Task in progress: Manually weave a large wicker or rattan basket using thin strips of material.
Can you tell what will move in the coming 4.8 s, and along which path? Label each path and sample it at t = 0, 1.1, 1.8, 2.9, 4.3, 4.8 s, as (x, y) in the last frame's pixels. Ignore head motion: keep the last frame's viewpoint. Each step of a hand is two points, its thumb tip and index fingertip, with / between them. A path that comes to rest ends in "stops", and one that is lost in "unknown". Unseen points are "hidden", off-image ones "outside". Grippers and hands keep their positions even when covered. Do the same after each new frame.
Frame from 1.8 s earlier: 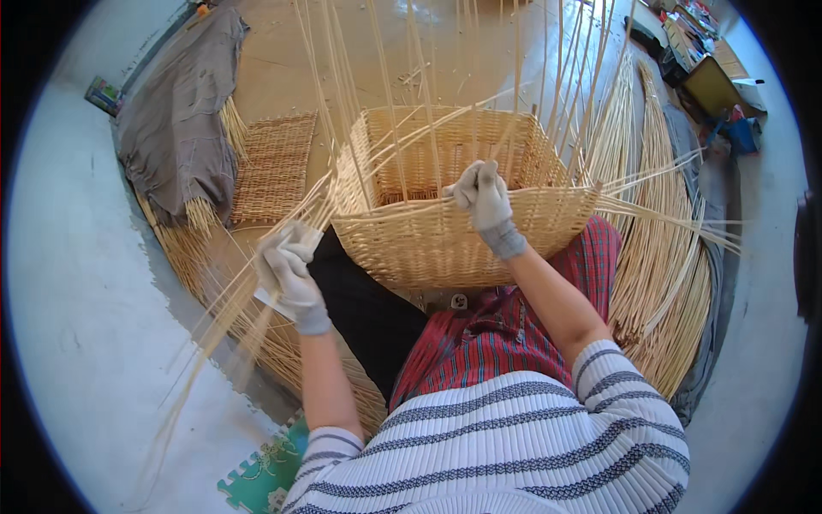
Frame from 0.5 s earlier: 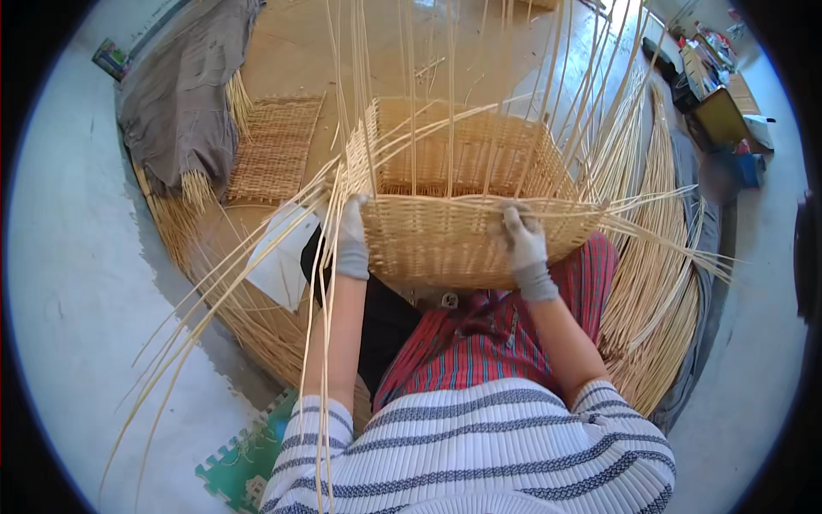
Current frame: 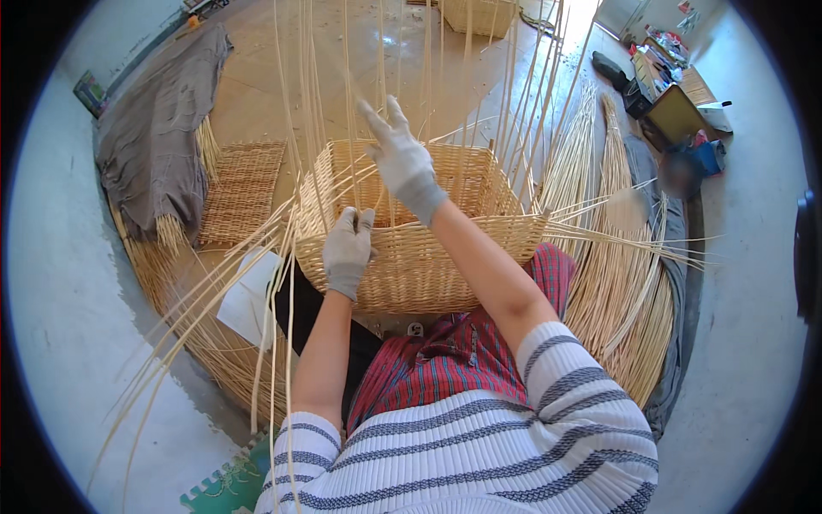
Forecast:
left hand: (372, 214)/(365, 229) (442, 203)/(424, 202) (478, 205)/(471, 210) (300, 263)/(285, 237) (343, 218)/(347, 206) (343, 215)/(350, 214)
right hand: (387, 143)/(374, 105) (518, 205)/(523, 184) (512, 141)/(521, 106) (302, 174)/(361, 180) (360, 161)/(359, 133) (377, 222)/(378, 178)

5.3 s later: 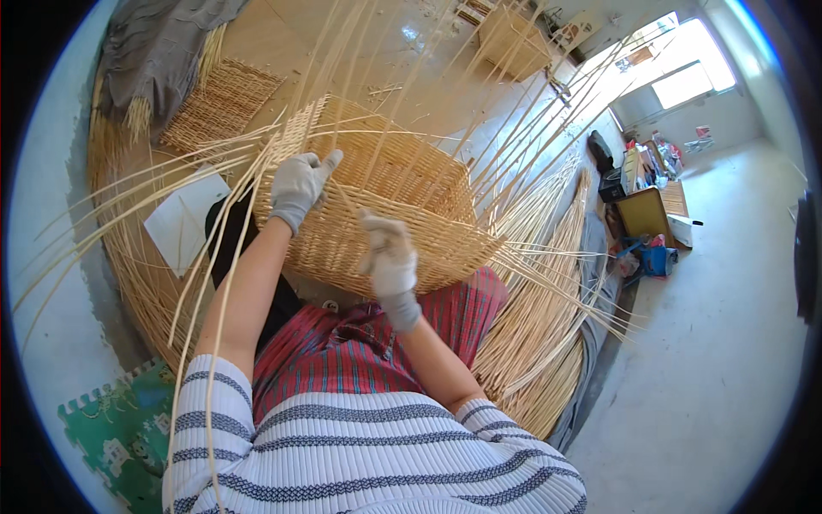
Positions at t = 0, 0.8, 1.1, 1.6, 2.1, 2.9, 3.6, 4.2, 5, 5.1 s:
left hand: (342, 152)/(322, 183) (397, 211)/(406, 182) (405, 235)/(434, 209) (460, 253)/(487, 237) (245, 167)/(240, 159) (293, 174)/(296, 144) (292, 156)/(284, 136) (351, 178)/(339, 184) (373, 224)/(413, 201) (374, 224)/(412, 198)
right hand: (382, 226)/(375, 220) (464, 224)/(474, 210) (514, 229)/(536, 216) (521, 241)/(542, 230) (265, 246)/(261, 225) (418, 211)/(412, 206) (396, 196)/(398, 181) (402, 120)/(430, 80) (492, 209)/(493, 197) (487, 161)/(489, 143)

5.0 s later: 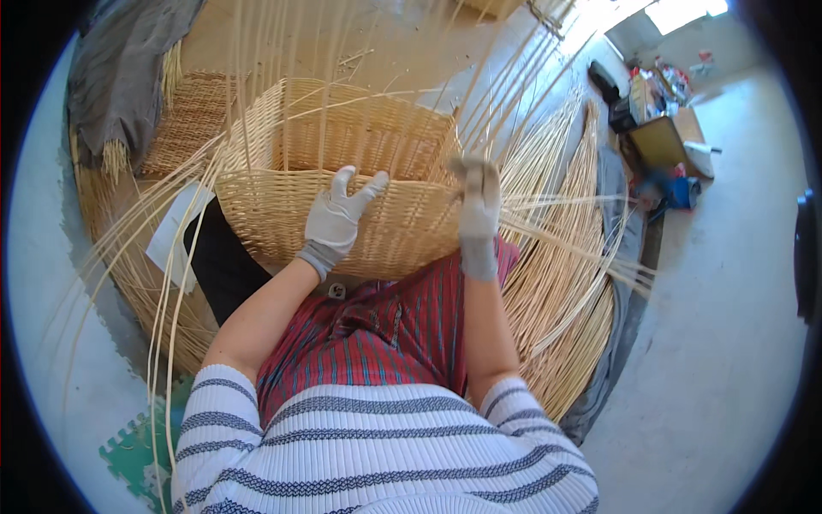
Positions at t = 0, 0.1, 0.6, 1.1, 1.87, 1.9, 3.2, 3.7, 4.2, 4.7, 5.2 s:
large wicker basket: (340, 182) (349, 181) (355, 182) (355, 181) (349, 183) (350, 181) (358, 182) (346, 182) (371, 187) (388, 205) (357, 171)
left hand: (348, 204)/(383, 171) (349, 204)/(379, 168) (389, 201)/(426, 171) (417, 205)/(447, 179) (226, 186)/(228, 175) (226, 187)/(227, 178) (331, 198)/(353, 160) (367, 209)/(398, 170) (405, 201)/(444, 173) (422, 187)/(456, 158) (430, 133)/(439, 98)
right hand: (471, 162)/(470, 147) (449, 110)/(446, 88) (487, 183)/(485, 179) (549, 226)/(543, 214) (247, 196)/(243, 183) (243, 208)/(236, 194) (426, 151)/(455, 126) (452, 174)/(482, 134) (511, 207)/(513, 196) (475, 338)/(484, 327) (436, 453)/(435, 451)

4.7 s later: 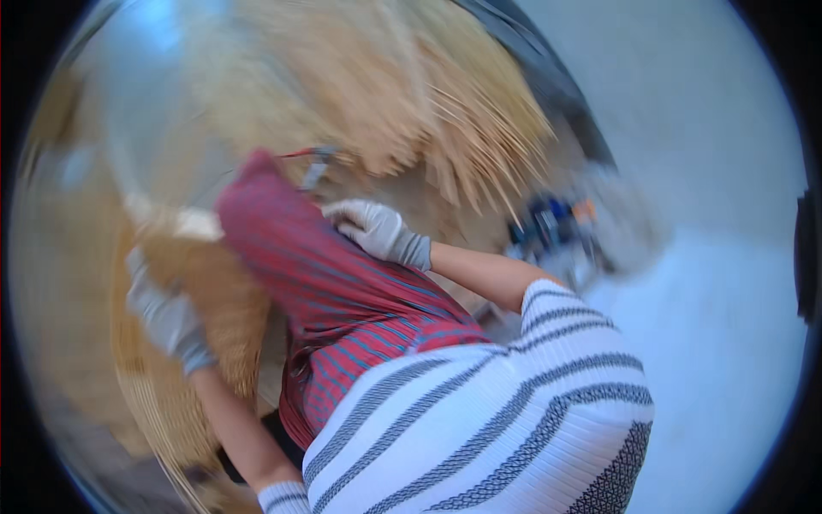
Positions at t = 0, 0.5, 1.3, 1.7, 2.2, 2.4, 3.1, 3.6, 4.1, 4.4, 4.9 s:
large wicker basket: (180, 334) (167, 326) (158, 331) (166, 342) (166, 340) (165, 341) (163, 342) (160, 324) (155, 320) (163, 311) (157, 333)
translucent plastic bag: hidden (556, 281) (554, 282) (559, 277) (561, 282) (561, 282) (554, 279) (545, 273) (532, 280) hidden hidden
left hand: (164, 287)/(130, 256) (123, 259)/(94, 246) (130, 275)/(106, 264) (146, 296)/(122, 285) (147, 295)/(123, 284) (148, 296)/(124, 283) (147, 292)/(124, 281) (156, 288)/(139, 273) (154, 290)/(139, 279) (179, 315)/(171, 294) (175, 384)/(170, 383)
right hand: (348, 225)/(335, 210) (499, 264)/(498, 263) (533, 294)/(539, 303) (536, 295)/(548, 301) (539, 302)/(553, 304) (538, 300)/(553, 303) (534, 295)/(548, 298) (539, 268)/(543, 266) (528, 282)/(526, 277) (502, 262)/(498, 258) (211, 330)/(197, 328)

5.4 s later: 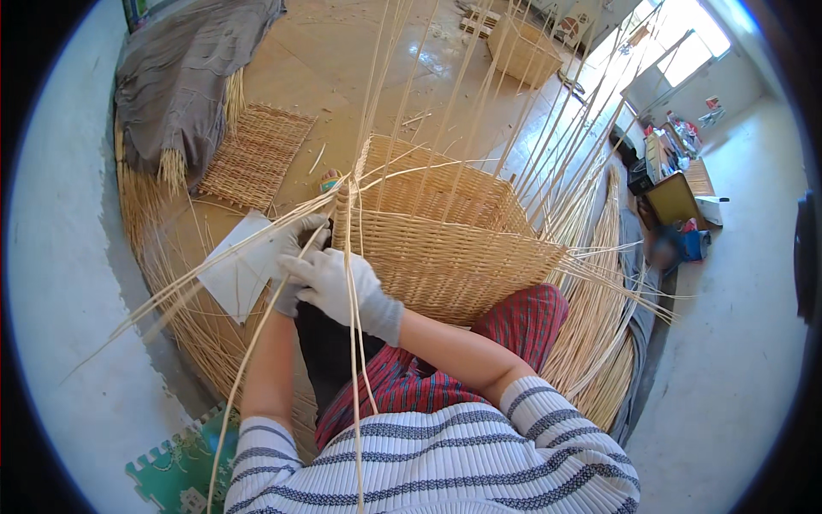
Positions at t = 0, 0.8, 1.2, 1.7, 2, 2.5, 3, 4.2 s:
left hand: (320, 225)/(319, 222) (353, 212)/(351, 196) (351, 196)/(330, 177) (413, 213)/(404, 222) (447, 237)/(468, 209) (503, 263)/(529, 236) (480, 266)/(498, 244) (313, 237)/(314, 207)
right hand: (299, 290)/(296, 270) (423, 166)/(427, 141) (460, 238)/(464, 223) (450, 160)/(457, 133) (505, 237)/(526, 221) (558, 220)/(563, 206) (548, 282)/(543, 270) (376, 132)/(367, 129)

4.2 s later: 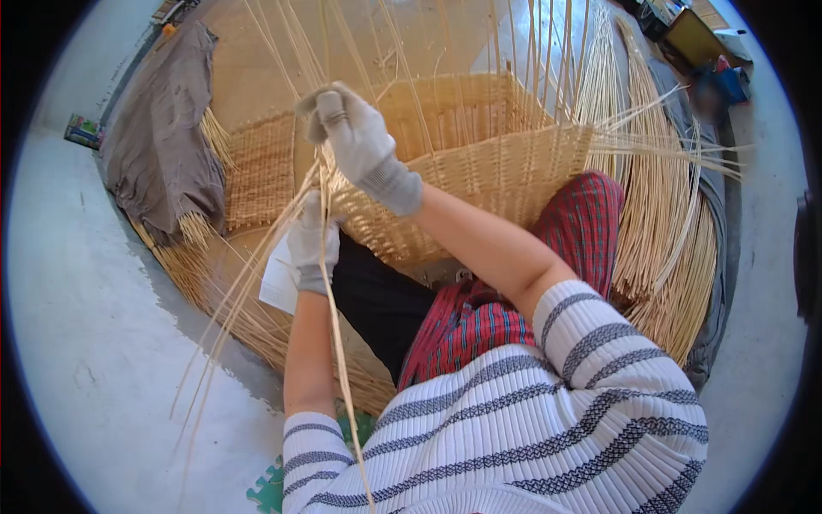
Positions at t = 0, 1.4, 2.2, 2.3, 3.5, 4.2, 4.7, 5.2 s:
large wicker basket: (450, 167) (454, 158) (451, 160) (449, 158) (429, 154) (458, 158) stops
left hand: (333, 217)/(317, 192) (438, 180)/(447, 139) (565, 153)/(576, 129) (563, 153)/(574, 128) (353, 188)/(347, 172) (349, 172)/(336, 162) (379, 184)/(372, 176) (433, 153)/(424, 128)
right hand: (311, 106)/(310, 105) (482, 61)/(484, 33) (621, 111)/(633, 92) (624, 111)/(637, 92) (432, 187)/(424, 180) (335, 89)/(314, 71) (501, 144)/(501, 139) (518, 130)/(528, 105)

